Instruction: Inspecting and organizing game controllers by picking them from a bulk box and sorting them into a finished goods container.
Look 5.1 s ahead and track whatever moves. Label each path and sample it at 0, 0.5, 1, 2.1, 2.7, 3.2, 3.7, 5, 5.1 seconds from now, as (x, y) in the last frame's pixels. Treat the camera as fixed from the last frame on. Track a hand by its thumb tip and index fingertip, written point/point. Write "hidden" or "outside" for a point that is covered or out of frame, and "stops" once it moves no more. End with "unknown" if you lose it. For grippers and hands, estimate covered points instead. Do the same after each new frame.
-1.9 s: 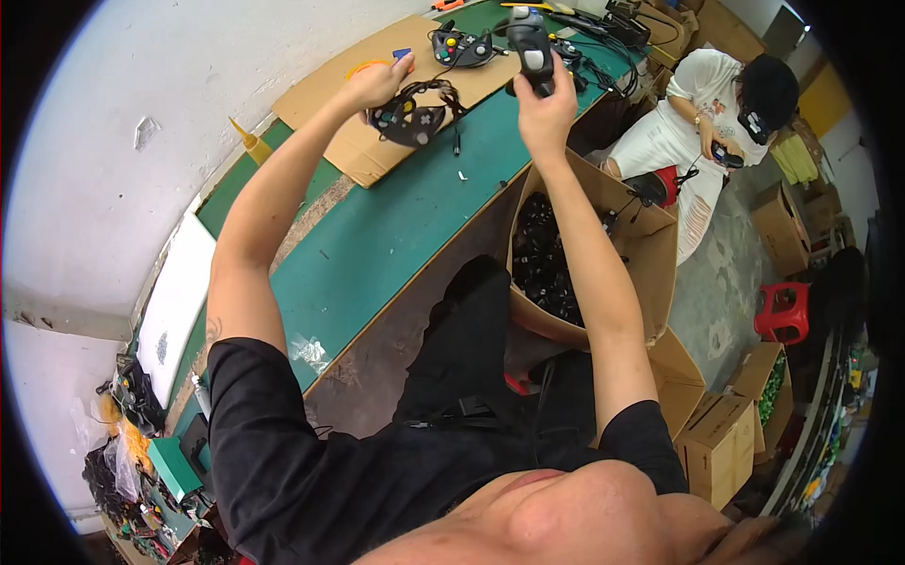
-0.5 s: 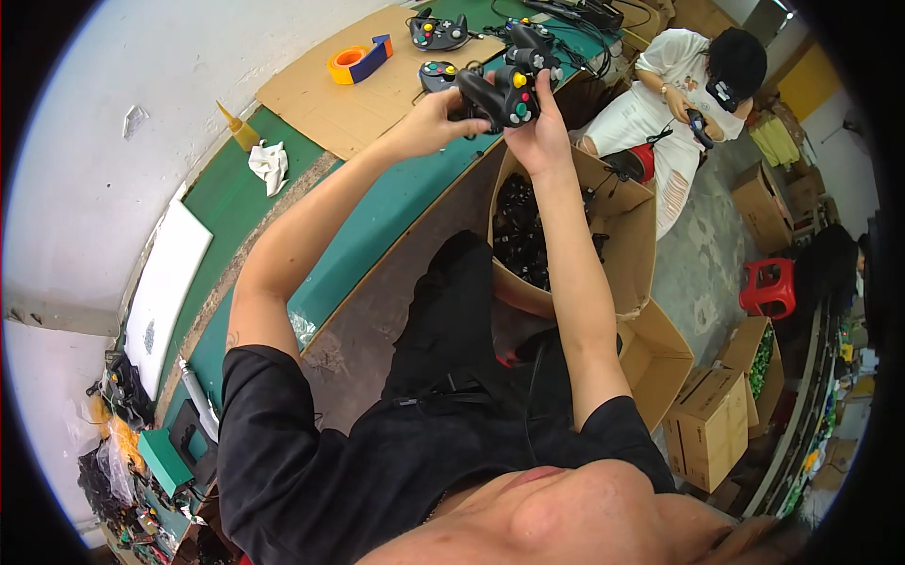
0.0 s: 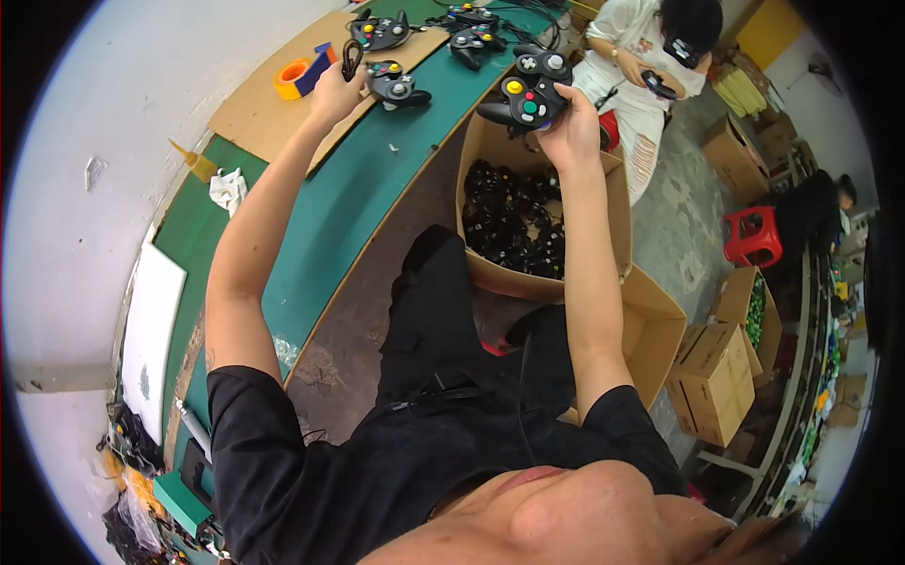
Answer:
black wired game controller: (529, 92) (647, 153) (692, 240) (663, 273) (646, 289) (625, 325) (580, 313) (573, 322) (573, 319)
left hand: (362, 73)/(350, 73) (593, 219)/(590, 203) (652, 228)/(667, 205) (634, 280)/(641, 243) (631, 283)/(629, 276) (567, 306)/(565, 307) (540, 303)/(535, 303) (533, 305)/(529, 304) (533, 306)/(530, 306)
right hand: (560, 80)/(542, 68) (672, 169)/(657, 140) (684, 242)/(705, 224) (645, 294)/(638, 281) (645, 311)/(656, 292) (626, 334)/(635, 318) (584, 320)/(587, 305) (568, 323)/(577, 317) (567, 322)/(577, 317)

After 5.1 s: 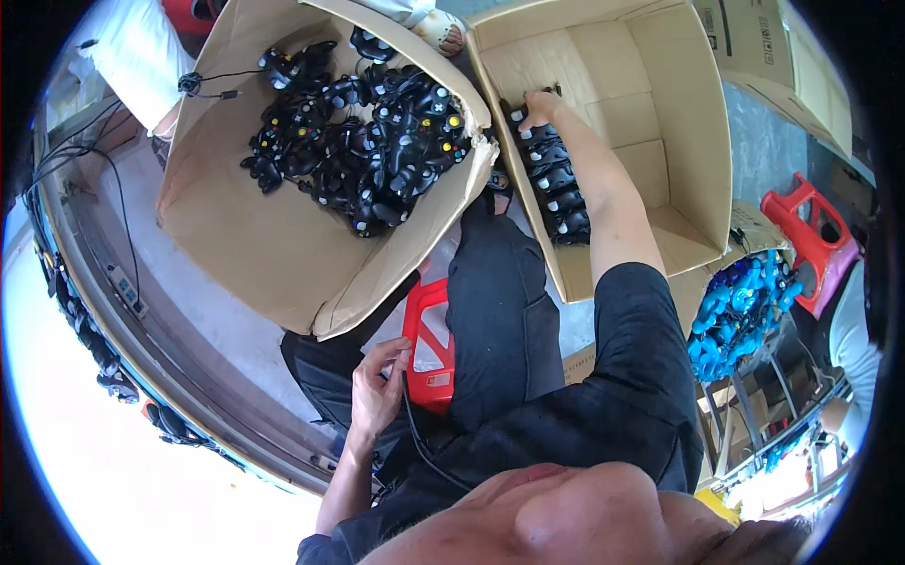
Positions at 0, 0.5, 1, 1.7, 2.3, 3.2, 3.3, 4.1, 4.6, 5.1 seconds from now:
black wired game controller: (167, 427) (167, 427) (167, 427) (167, 427) (163, 402) outside outside (308, 549) outside outside
left hand: (404, 356)/(406, 343) (384, 372)/(382, 359) (381, 380)/(380, 370) (349, 389)/(343, 376) (153, 394)/(160, 395) outside/(287, 550) (400, 547)/(393, 529) outside (252, 553)/(233, 553) outside
right hand: (522, 131)/(529, 105) (533, 104)/(529, 93) (522, 118)/(527, 108) (522, 105)/(513, 88) (603, 159)/(607, 138) outside outside outside/(281, 541) outside/(304, 560) outside

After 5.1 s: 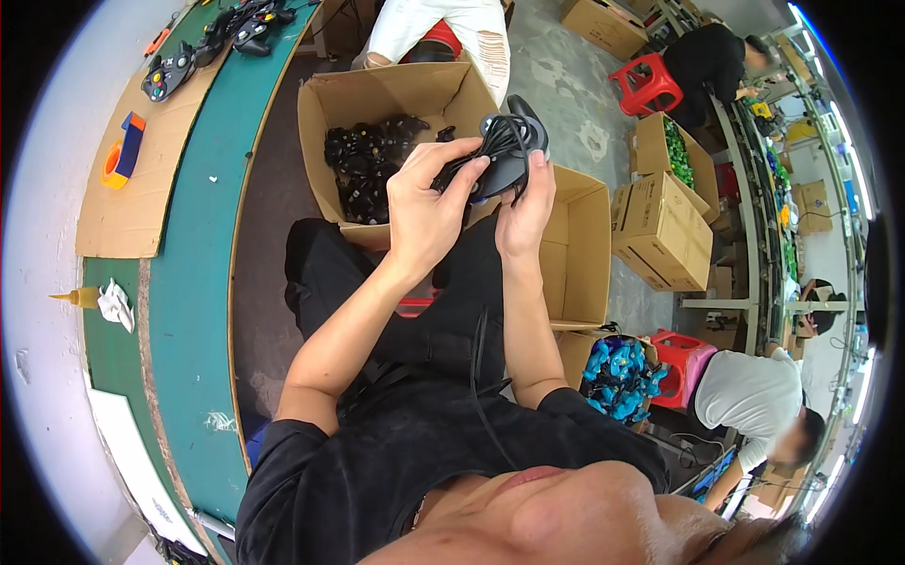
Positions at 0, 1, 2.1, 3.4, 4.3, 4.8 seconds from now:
black wired game controller: (508, 150) (535, 147) (540, 188) (495, 213) stops
left hand: (478, 165)/(475, 143) (498, 156)/(497, 143) (519, 184)/(519, 184) (401, 274)/(393, 276) (394, 280)/(386, 284) (400, 275)/(392, 279)
right hand: (513, 154)/(524, 127) (489, 183)/(538, 138) (556, 217)/(554, 183) (497, 224)/(493, 207) (491, 215)/(502, 217) (494, 215)/(504, 217)

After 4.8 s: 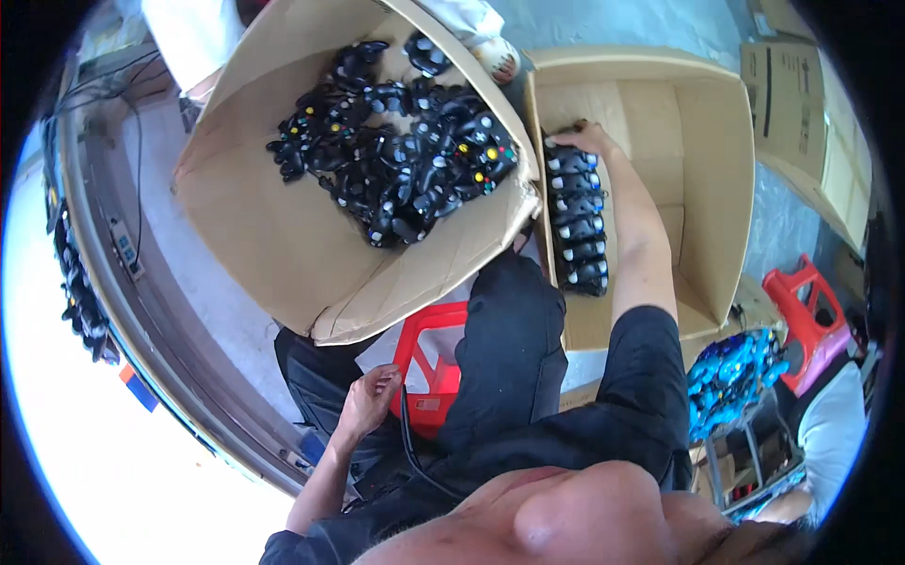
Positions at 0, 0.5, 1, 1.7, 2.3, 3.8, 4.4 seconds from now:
black wired game controller: hidden (78, 356) (86, 317) (94, 480) outside outside outside
left hand: (398, 378)/(396, 369) (364, 388)/(361, 373) (99, 305)/(91, 318) (95, 486)/(89, 467) outside outside outside
right hand: (557, 143)/(577, 128) (572, 126)/(588, 107) (625, 258)/(633, 242) (445, 494)/(428, 511) outside outside outside

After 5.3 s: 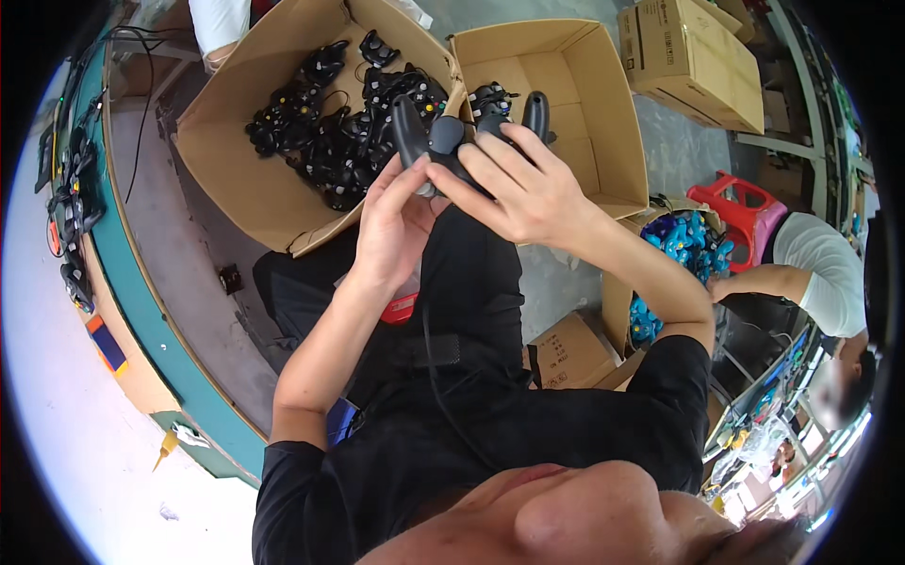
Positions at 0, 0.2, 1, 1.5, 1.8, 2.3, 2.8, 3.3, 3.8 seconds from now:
black wired game controller: (467, 144) (465, 140) (470, 186) (473, 190) (470, 201) (463, 203) (470, 169) (530, 83) (478, 88)
left hand: (417, 161)/(431, 142) (408, 159)/(420, 136) (483, 187)/(469, 166) (465, 208)/(483, 158) (455, 222)/(477, 170) (445, 231)/(470, 176) (413, 205)/(435, 141) (378, 261)/(392, 238) (363, 265)/(374, 246)
right hand: (472, 188)/(443, 166) (468, 193)/(440, 167) (474, 260)/(438, 243) (491, 251)/(460, 230) (493, 258)/(465, 238) (490, 259)/(463, 238) (478, 231)/(459, 215) (544, 91)/(539, 75) (487, 86)/(476, 72)

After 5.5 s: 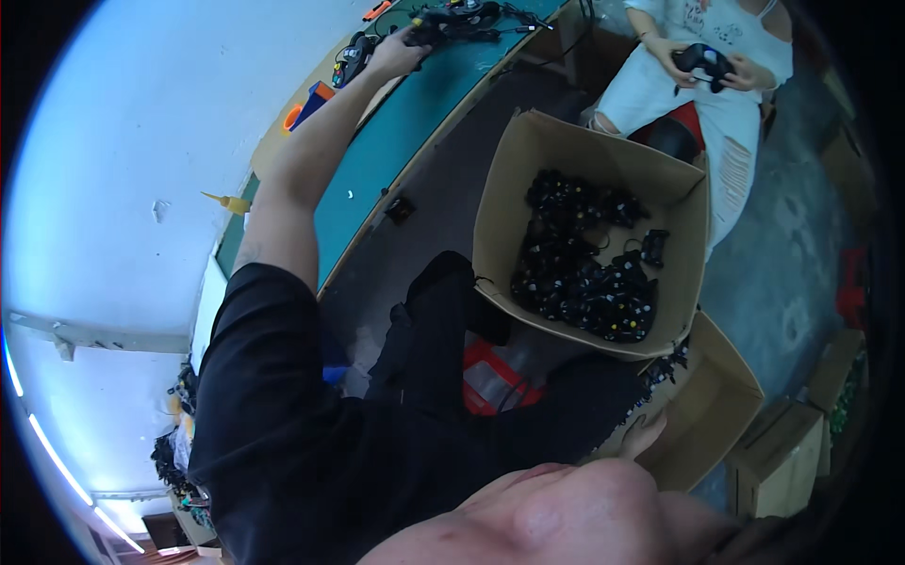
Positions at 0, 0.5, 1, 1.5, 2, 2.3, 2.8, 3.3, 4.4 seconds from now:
black wired game controller: (431, 28) (309, 68) (433, 326) (520, 432) (596, 386) (589, 391) (638, 400) (617, 406) (595, 429)
left hand: (437, 50)/(418, 27) (304, 87)/(276, 39) (363, 370)/(400, 226) (527, 321)/(532, 320) (483, 423)/(493, 403) (473, 435)/(489, 416) (543, 403)/(536, 407) (600, 351)/(580, 382) (572, 394)/(576, 389)
right hand: (647, 418)/(666, 410) (620, 308)/(632, 276) (446, 348)/(458, 282) (515, 450)/(547, 385) (613, 398)/(619, 375) (568, 385)/(606, 385) (615, 405)/(652, 415) (593, 412)/(638, 416) (592, 447)/(605, 427)

